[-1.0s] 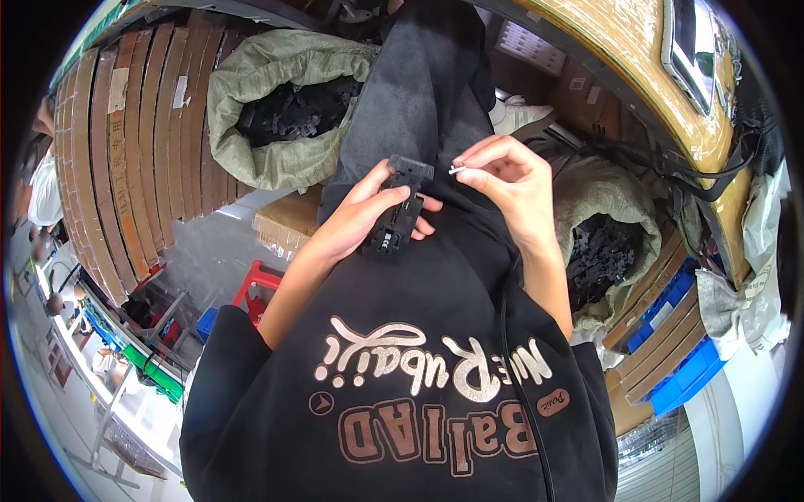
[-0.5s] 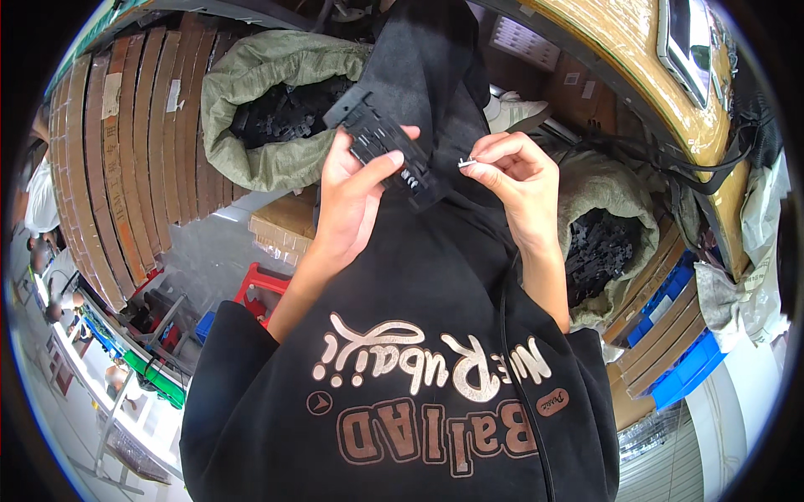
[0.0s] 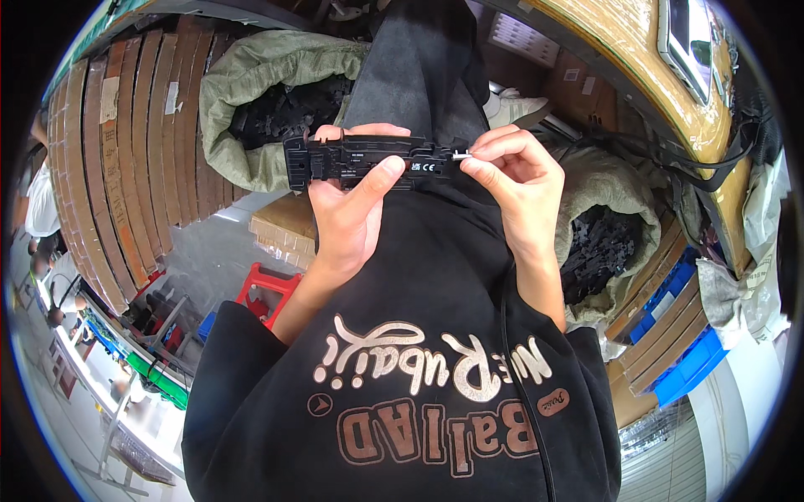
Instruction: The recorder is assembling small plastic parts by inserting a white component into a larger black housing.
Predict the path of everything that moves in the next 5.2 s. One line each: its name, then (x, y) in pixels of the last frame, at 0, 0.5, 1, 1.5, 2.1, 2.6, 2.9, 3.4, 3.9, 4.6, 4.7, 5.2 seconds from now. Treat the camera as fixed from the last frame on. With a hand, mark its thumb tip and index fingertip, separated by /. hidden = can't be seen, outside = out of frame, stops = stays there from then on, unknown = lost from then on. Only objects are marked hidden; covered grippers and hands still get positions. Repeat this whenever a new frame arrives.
black plastic housing: (374, 162) (373, 173) (373, 188) (373, 199) (372, 209) (368, 208) (370, 217) (376, 200) (361, 143) (392, 68) stops
small white plastic component: (461, 157) (461, 154) (471, 161) (476, 173) (476, 179) (477, 185) (479, 185) (490, 177) (361, 63) outside stops
left hand: (395, 164)/(362, 143) (403, 176)/(354, 162) (399, 191)/(344, 174) (401, 208)/(335, 186) (398, 219)/(333, 196) (390, 218)/(322, 192) (396, 228)/(327, 203) (396, 155)/(412, 138) (372, 134)/(375, 86) unknown
right hand: (467, 167)/(479, 155) (463, 165)/(479, 154) (465, 174)/(489, 162) (469, 186)/(496, 178) unknown

